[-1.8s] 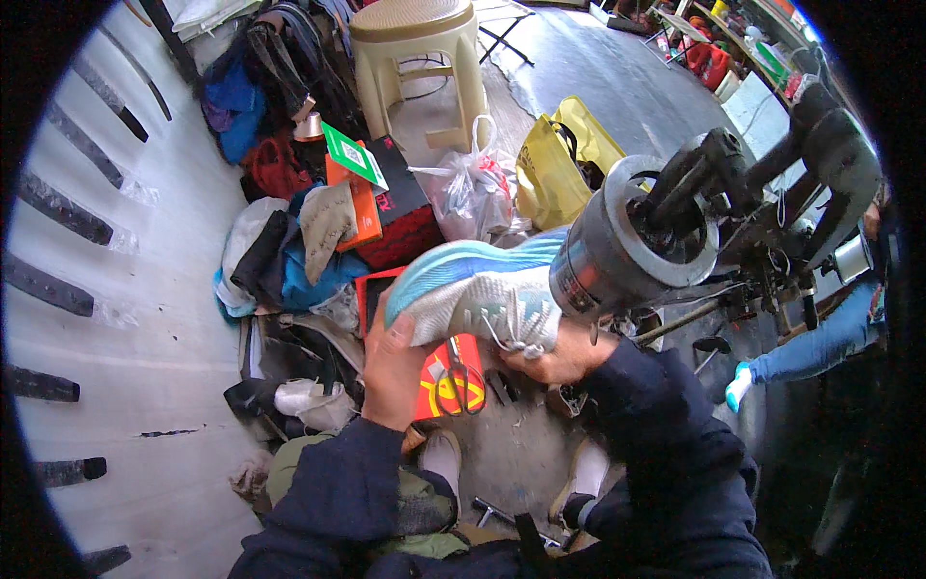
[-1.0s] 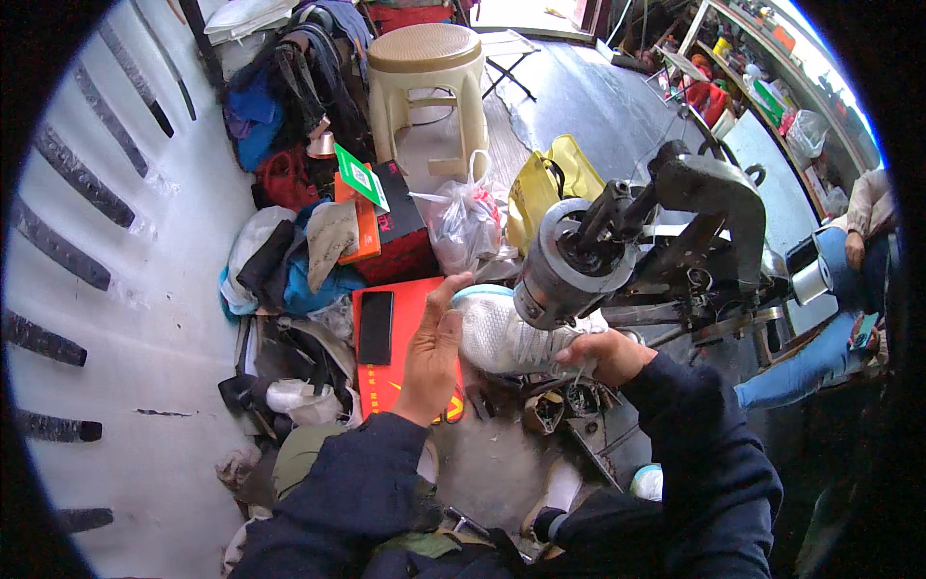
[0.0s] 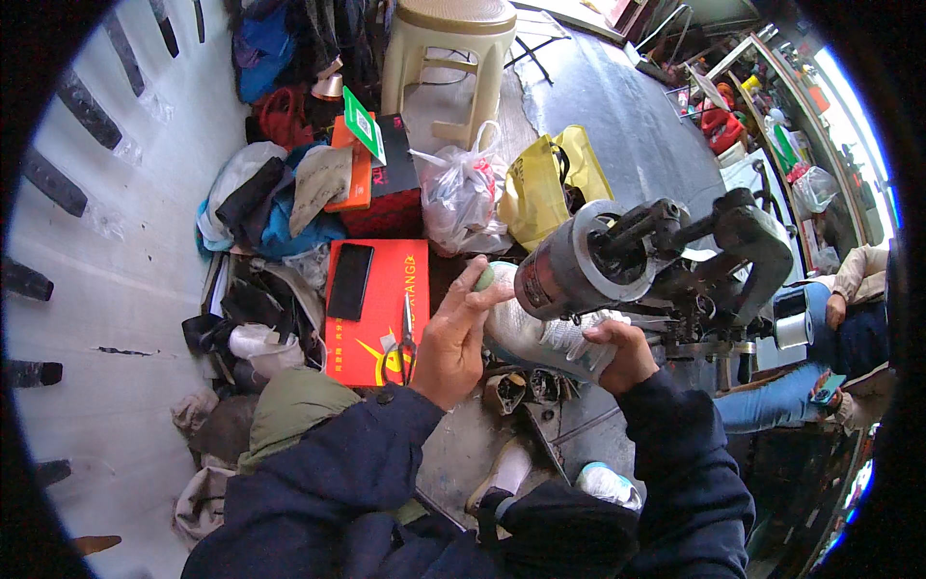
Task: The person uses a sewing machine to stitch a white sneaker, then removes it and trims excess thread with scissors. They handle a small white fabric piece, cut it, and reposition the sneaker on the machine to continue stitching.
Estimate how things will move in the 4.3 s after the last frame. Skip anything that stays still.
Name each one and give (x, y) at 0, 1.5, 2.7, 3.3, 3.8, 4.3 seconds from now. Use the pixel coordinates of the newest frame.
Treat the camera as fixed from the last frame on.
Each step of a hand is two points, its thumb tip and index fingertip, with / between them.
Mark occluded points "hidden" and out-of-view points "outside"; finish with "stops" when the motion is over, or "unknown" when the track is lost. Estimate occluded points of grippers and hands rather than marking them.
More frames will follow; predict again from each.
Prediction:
white sneaker with blue sole: (550, 330) (569, 328) (576, 329) (574, 338) (566, 340) (574, 341)
left hand: (482, 307)/(508, 287) (513, 323)/(533, 252) (522, 311)/(535, 255) (520, 305)/(529, 256) (517, 305)/(524, 254) (517, 309)/(522, 251)
right hand: (593, 331)/(568, 324) (649, 318)/(614, 292) (648, 302)/(617, 295) (631, 316)/(631, 312) (640, 291)/(639, 268) (698, 351)/(703, 337)

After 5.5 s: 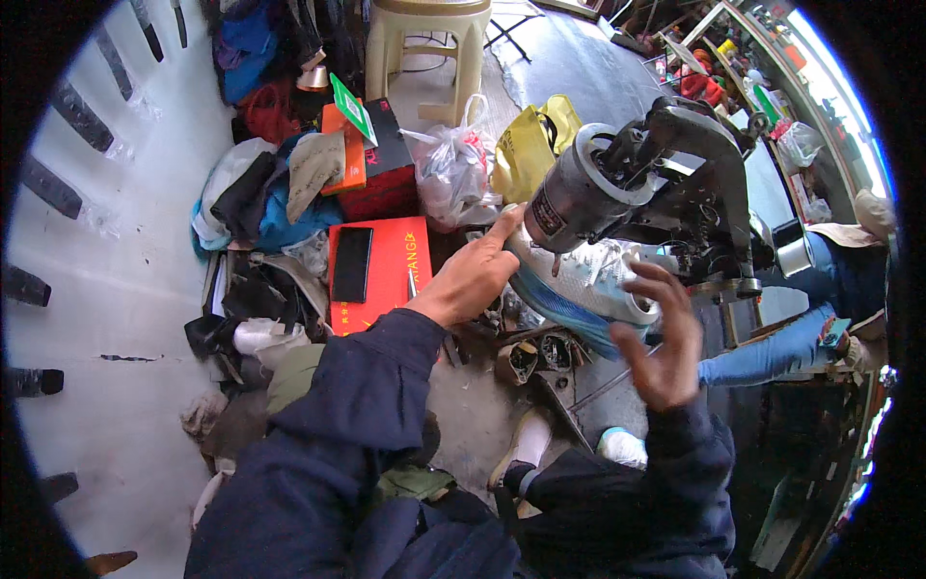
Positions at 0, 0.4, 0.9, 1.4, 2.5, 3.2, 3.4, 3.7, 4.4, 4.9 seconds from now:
left hand: (507, 260)/(523, 213) (504, 261)/(523, 214) (511, 244)/(527, 211) (509, 235)/(521, 212) (510, 228)/(517, 197) (510, 231)/(523, 207) (493, 225)/(520, 203) (534, 191)/(537, 213) (541, 285)/(524, 190) (559, 298)/(542, 206)
right hand: (630, 325)/(647, 290) (570, 245)/(578, 258) (691, 315)/(702, 305) (740, 306)/(733, 305) (749, 306)/(746, 304) (692, 315)/(687, 317) (679, 310)/(676, 315) (678, 310)/(673, 317) (680, 315)/(674, 318) (690, 309)/(686, 310)

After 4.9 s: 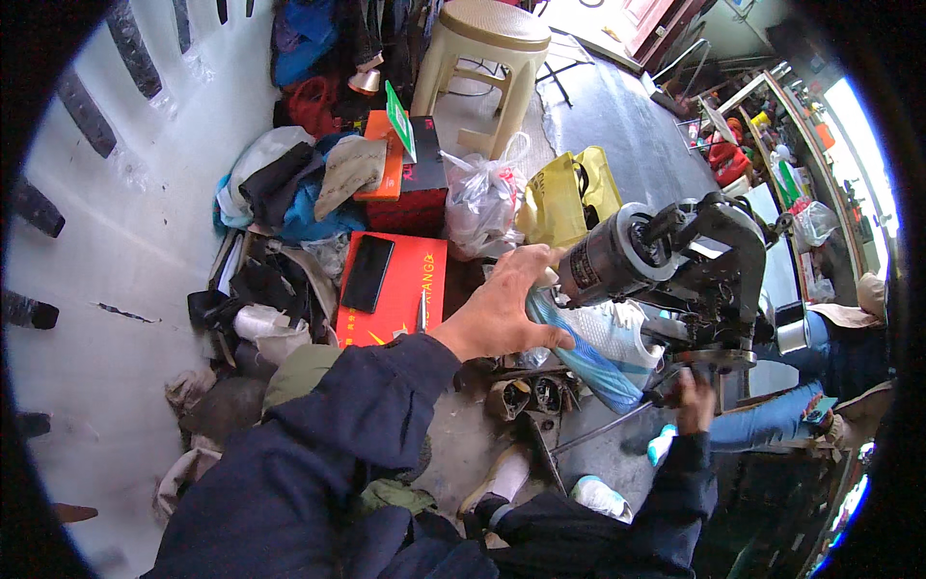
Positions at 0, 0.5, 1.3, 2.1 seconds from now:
right hand: (684, 373)/(680, 373) (675, 374)/(671, 377) (704, 378)/(707, 374) (729, 373)/(721, 374)

